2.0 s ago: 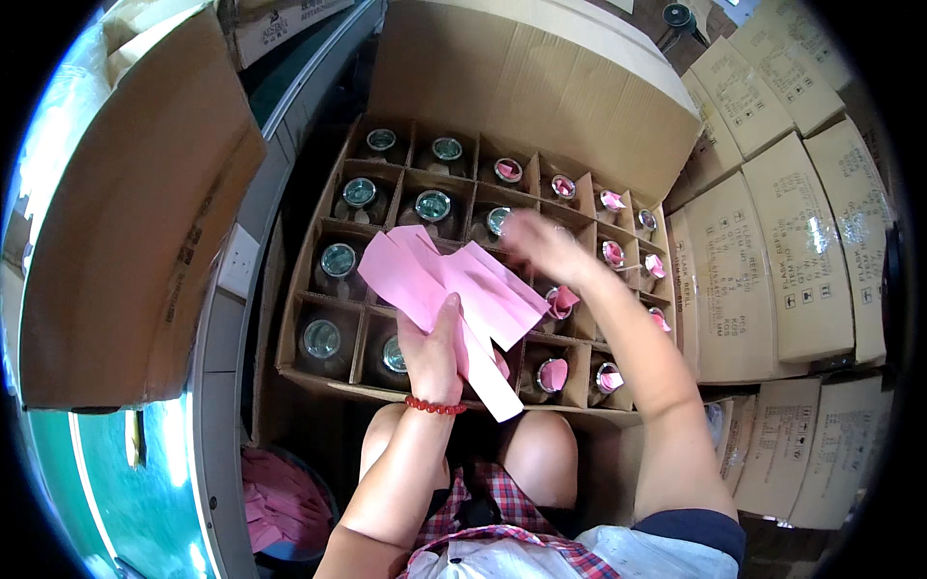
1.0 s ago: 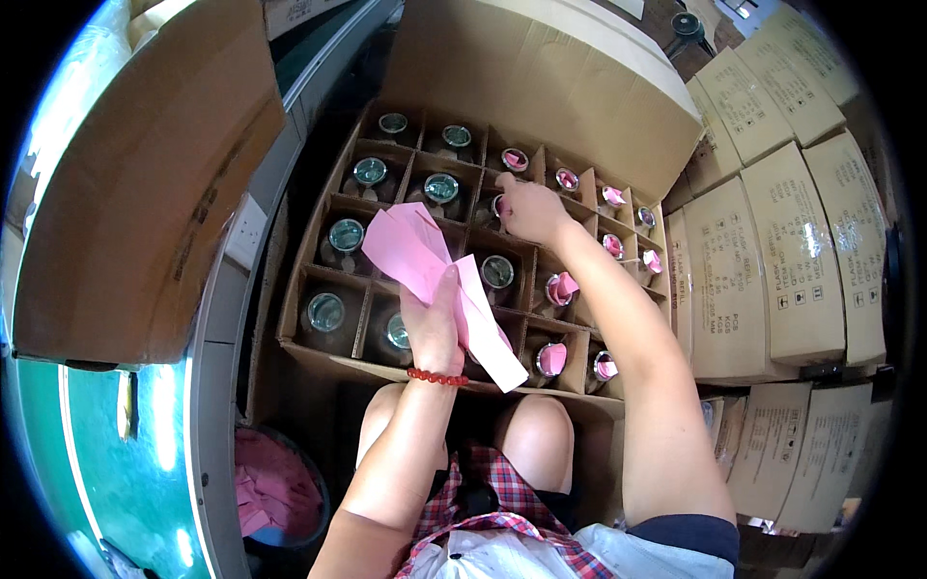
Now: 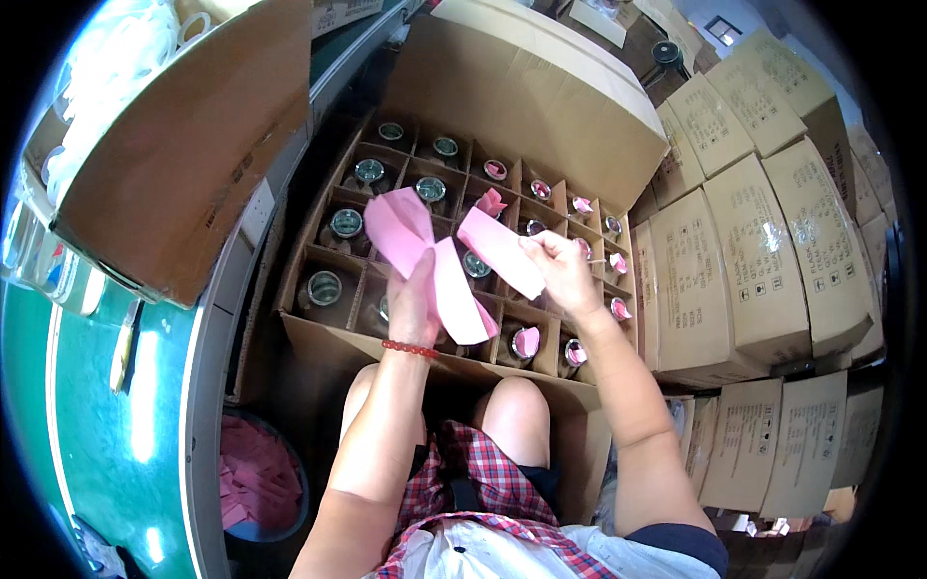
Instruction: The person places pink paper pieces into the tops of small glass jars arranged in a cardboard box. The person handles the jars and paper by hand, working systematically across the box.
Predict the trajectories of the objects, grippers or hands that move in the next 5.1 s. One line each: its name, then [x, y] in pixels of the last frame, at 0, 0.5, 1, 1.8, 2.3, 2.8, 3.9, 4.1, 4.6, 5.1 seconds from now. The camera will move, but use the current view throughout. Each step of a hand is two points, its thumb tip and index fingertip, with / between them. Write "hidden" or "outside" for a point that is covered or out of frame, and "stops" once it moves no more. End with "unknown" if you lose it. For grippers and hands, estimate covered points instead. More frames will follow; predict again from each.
bunch of light pink paper sheets: [423, 261] [423, 258] [446, 276] [361, 271] [363, 268] [367, 270] [364, 276] [363, 276] [359, 276] [349, 279]
pink paper piece: [501, 252] [479, 258] [496, 277] [488, 272] [480, 259] [478, 264] stops
pink paper piece: hidden hidden hidden hidden hidden hidden [486, 301] [486, 331] [461, 326] hidden
left hand: [426, 252]/[423, 243] [437, 259]/[421, 241] [465, 284]/[454, 263] [364, 267]/[353, 250] [366, 268]/[353, 251] [369, 269]/[358, 253] [375, 274]/[363, 257] [373, 274]/[362, 259] [368, 274]/[355, 258] [362, 272]/[350, 258]
right hand: [523, 244]/[520, 251] [506, 239]/[500, 246] [510, 271]/[509, 291] [508, 269]/[501, 259] [494, 239]/[497, 240] [490, 266]/[485, 252] [493, 288]/[490, 277] [491, 316]/[492, 312] [468, 323]/[474, 314] [398, 357]/[414, 288]

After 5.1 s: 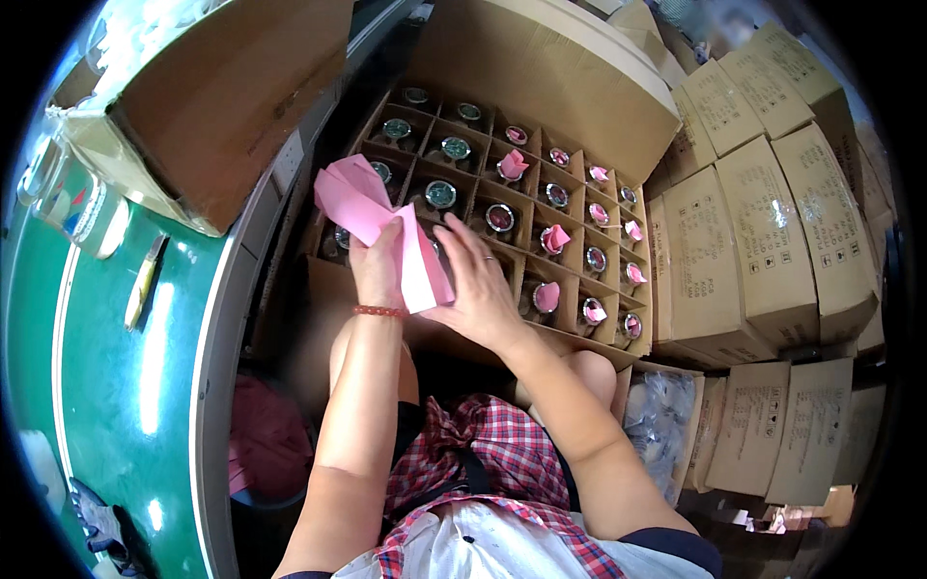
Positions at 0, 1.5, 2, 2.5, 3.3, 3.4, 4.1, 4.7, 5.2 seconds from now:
bunch of light pink paper sheets: [380, 224] [342, 197] [360, 189] [371, 192] [374, 207] [379, 206] [393, 199] [385, 195] hidden
pink paper piece: [424, 272] [418, 247] [424, 250] [422, 263] [423, 255] stops
pink paper piece: hidden hidden hidden hidden [463, 187] [458, 190] [440, 195] stops
left hand: [394, 217]/[382, 205] [364, 209]/[366, 208] [344, 206]/[377, 205] [353, 207]/[389, 205] [376, 212]/[388, 210] [379, 210]/[391, 209] [389, 208]/[408, 208] [400, 212]/[405, 207] [476, 260]/[437, 215]
right hand: [427, 300]/[447, 229] [427, 254]/[429, 234] [442, 248]/[433, 234] [410, 289]/[422, 257] [477, 177]/[475, 170] [469, 185]/[465, 176] [451, 218]/[444, 192] [442, 192]/[446, 183] [485, 147]/[482, 135]

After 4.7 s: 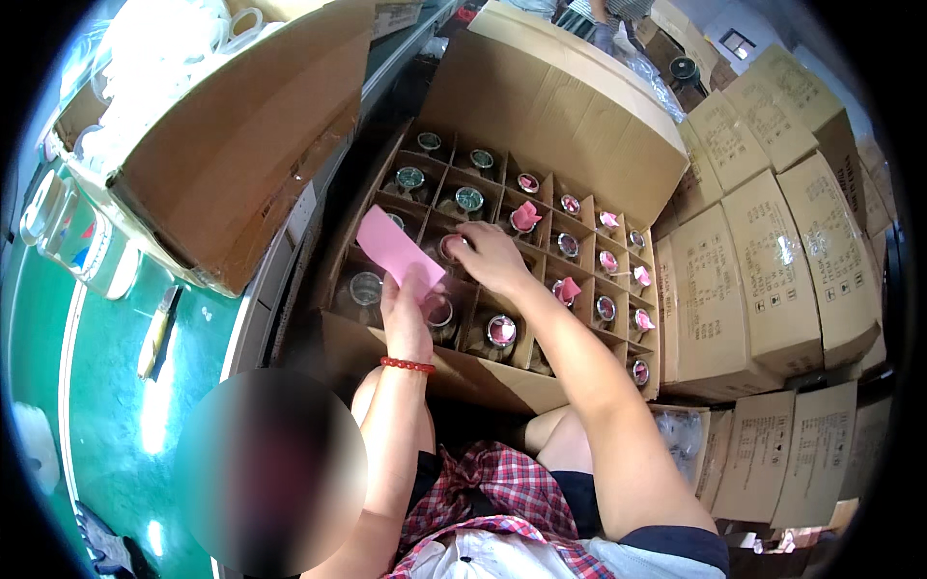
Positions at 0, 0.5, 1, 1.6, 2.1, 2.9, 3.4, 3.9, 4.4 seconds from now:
pink paper piece: hidden [487, 194] [479, 192] [481, 187] [467, 197] stops
bunch of folded pink paper sheets: hidden hidden hidden hidden [317, 478] [310, 433] [453, 312] [485, 248] [436, 244]
pink paper piece: hidden hidden hidden hidden hidden hidden hidden [552, 266] [506, 154]
left hand: [413, 267]/[418, 262] [488, 318]/[450, 272] [281, 466]/[276, 459] [290, 475]/[271, 482] [328, 480]/[311, 476] [326, 443]/[315, 429] [464, 342]/[463, 330] [522, 249]/[518, 248] [413, 216]/[430, 223]
right hand: [455, 246]/[459, 235] [498, 198]/[495, 185] [474, 189]/[484, 175] [477, 193]/[477, 187] [474, 206]/[473, 186] [357, 429]/[348, 409] [492, 329]/[480, 306] [543, 281]/[542, 255] [523, 158]/[517, 151]

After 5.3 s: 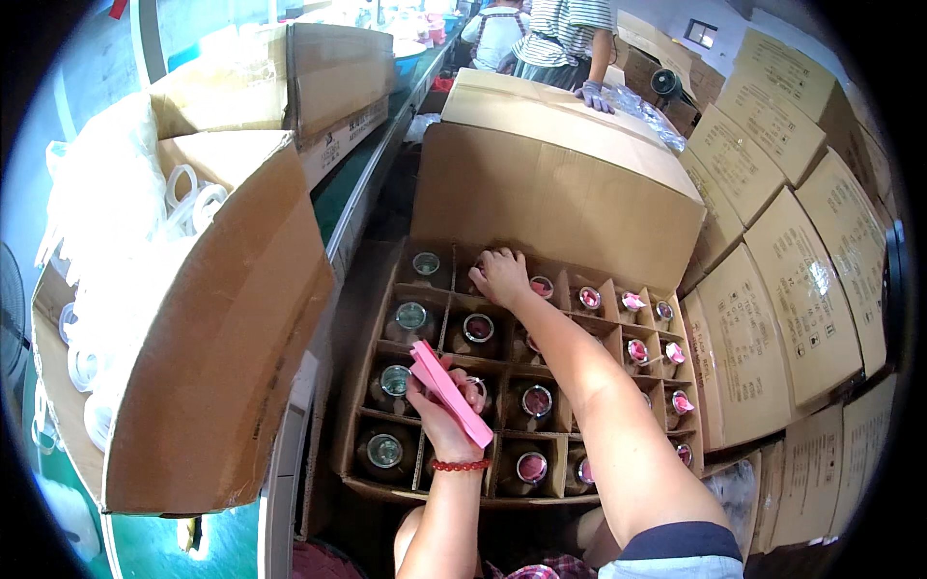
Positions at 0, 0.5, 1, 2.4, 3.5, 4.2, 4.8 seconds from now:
bunch of folded pink paper sheets: [450, 394] [441, 382] [454, 374] [456, 393] [434, 391] [442, 382] [445, 381]
pink paper piece: hidden hidden hidden hidden [444, 352] [436, 328] [414, 303]
left hand: [411, 376]/[449, 362] [433, 372]/[432, 366] [440, 360]/[453, 351] [440, 371]/[450, 360] [414, 373]/[414, 362] [424, 370]/[428, 359] [422, 373]/[426, 366]
right hand: [475, 273]/[484, 266] [467, 279]/[471, 275] [476, 388]/[488, 379] [448, 252]/[443, 245] [460, 344]/[459, 343] [450, 319]/[446, 302] [422, 291]/[429, 289]

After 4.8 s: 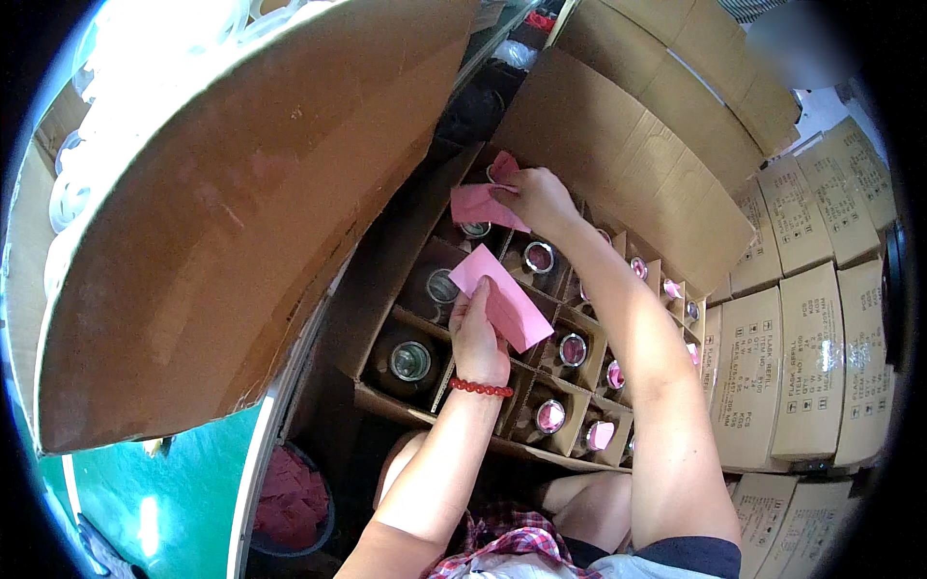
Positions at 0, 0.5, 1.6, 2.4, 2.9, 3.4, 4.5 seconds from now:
bunch of folded pink paper sheets: [501, 297] [507, 296] [508, 297] [517, 303] [507, 306] [523, 305] [502, 286]
pink paper piece: [485, 206] [519, 235] [540, 244] [469, 222] [456, 219] [462, 217] [478, 226]
left hand: [480, 282]/[485, 275] [492, 279]/[497, 273] [486, 276]/[493, 268] [507, 282]/[510, 278] [494, 282]/[498, 277] [497, 282]/[509, 281] [483, 282]/[486, 273]
right hand: [499, 197]/[504, 197] [539, 223]/[537, 218] [555, 217]/[554, 225] [487, 216]/[483, 205] [473, 233]/[472, 214] [467, 206]/[456, 198] [520, 288]/[513, 258]

